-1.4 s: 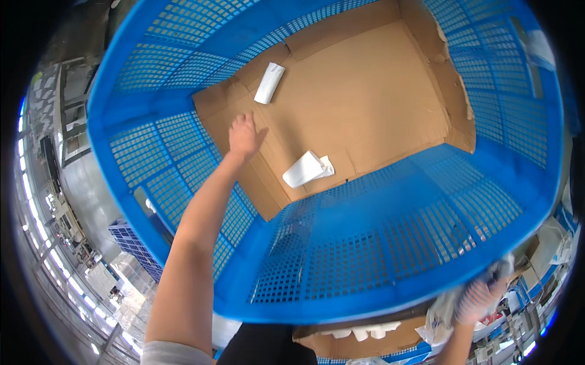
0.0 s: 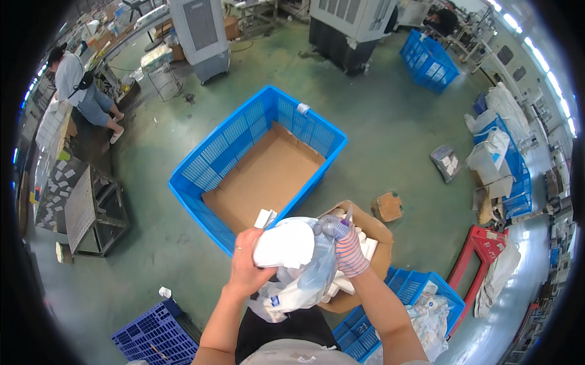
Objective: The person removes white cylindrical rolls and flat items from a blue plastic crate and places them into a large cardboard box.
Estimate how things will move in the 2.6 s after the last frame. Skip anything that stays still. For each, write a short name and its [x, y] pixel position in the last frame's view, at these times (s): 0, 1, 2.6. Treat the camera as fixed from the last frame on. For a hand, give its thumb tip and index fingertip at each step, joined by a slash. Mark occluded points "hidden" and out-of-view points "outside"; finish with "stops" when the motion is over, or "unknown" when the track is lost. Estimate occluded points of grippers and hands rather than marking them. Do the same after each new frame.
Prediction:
white plastic bottle: [283, 245] [124, 302] [336, 297]
clear plastic bag of label scraps: [303, 278] [164, 350] [374, 328]
left hand: [274, 260]/[262, 231] [142, 319]/[141, 300] [330, 292]/[332, 288]
right hand: [325, 225]/[322, 228] [154, 314]/[158, 307] [413, 348]/[411, 346]

